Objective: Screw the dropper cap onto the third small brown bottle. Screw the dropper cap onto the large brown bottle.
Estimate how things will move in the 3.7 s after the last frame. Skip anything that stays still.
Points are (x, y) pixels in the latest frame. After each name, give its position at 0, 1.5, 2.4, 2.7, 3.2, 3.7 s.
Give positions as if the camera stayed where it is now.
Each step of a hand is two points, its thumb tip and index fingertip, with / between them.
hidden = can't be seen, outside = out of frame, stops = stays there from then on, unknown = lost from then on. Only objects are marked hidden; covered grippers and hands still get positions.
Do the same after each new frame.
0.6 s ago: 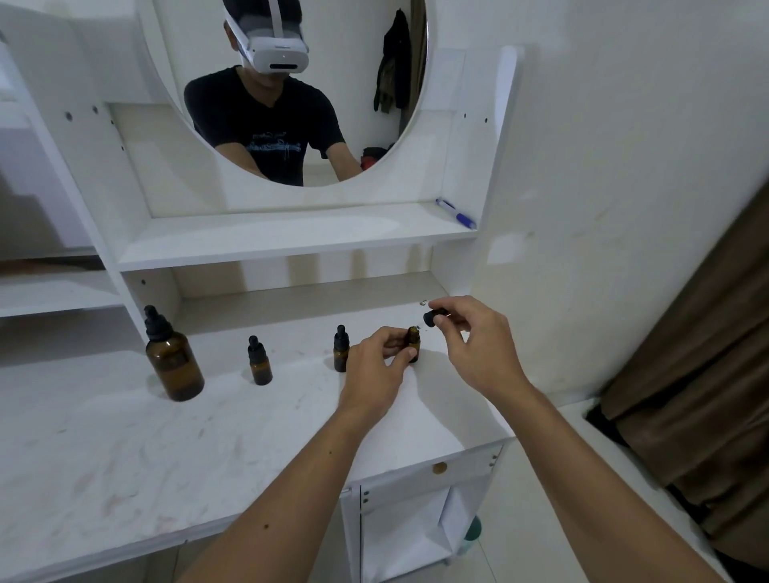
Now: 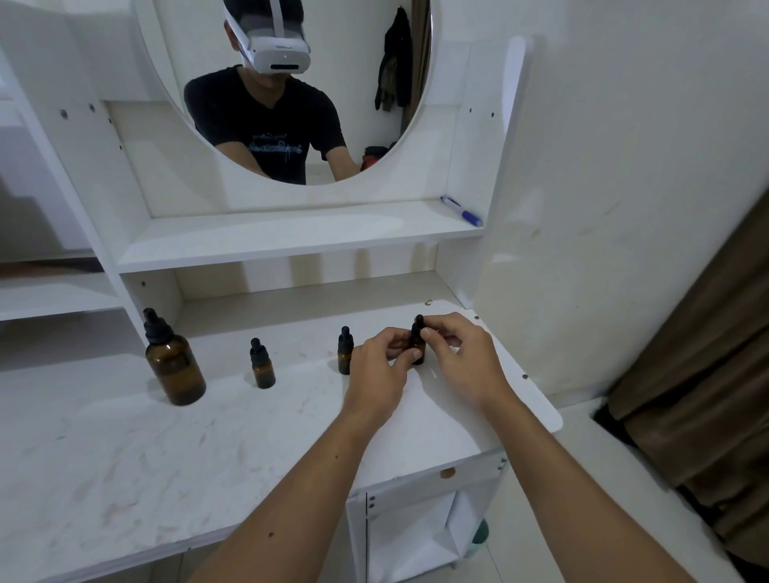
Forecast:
left hand: (414, 352)/(415, 338) (414, 352)/(415, 339) (413, 351)/(414, 337) (414, 351)/(413, 337) (356, 412)/(343, 376) (160, 416)/(127, 381)
right hand: (426, 333)/(418, 323) (423, 334)/(424, 321) (423, 336)/(424, 327) (424, 337)/(425, 327) (445, 339)/(449, 322) (181, 384)/(191, 347)

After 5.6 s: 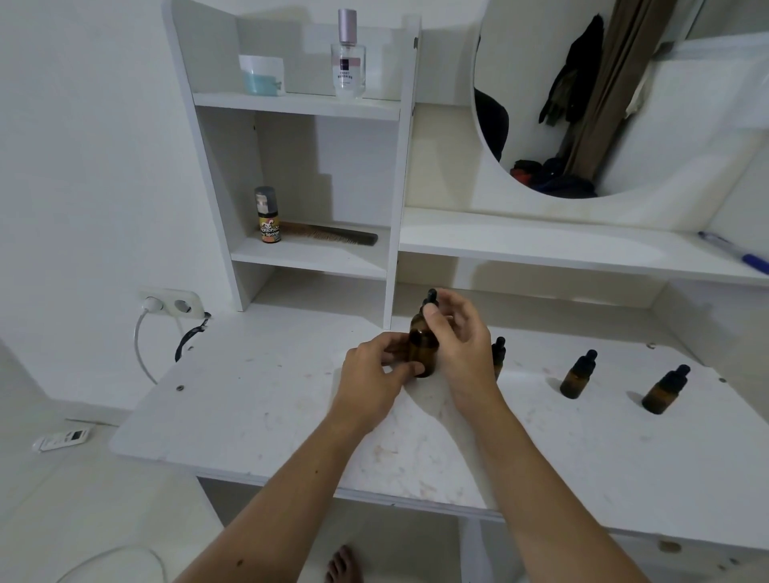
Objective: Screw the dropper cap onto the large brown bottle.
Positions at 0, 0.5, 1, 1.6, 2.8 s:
right hand: (429, 309)/(433, 296) (426, 310)/(431, 300) (431, 309)/(426, 296) (434, 312)/(431, 305) (420, 327)/(440, 296)

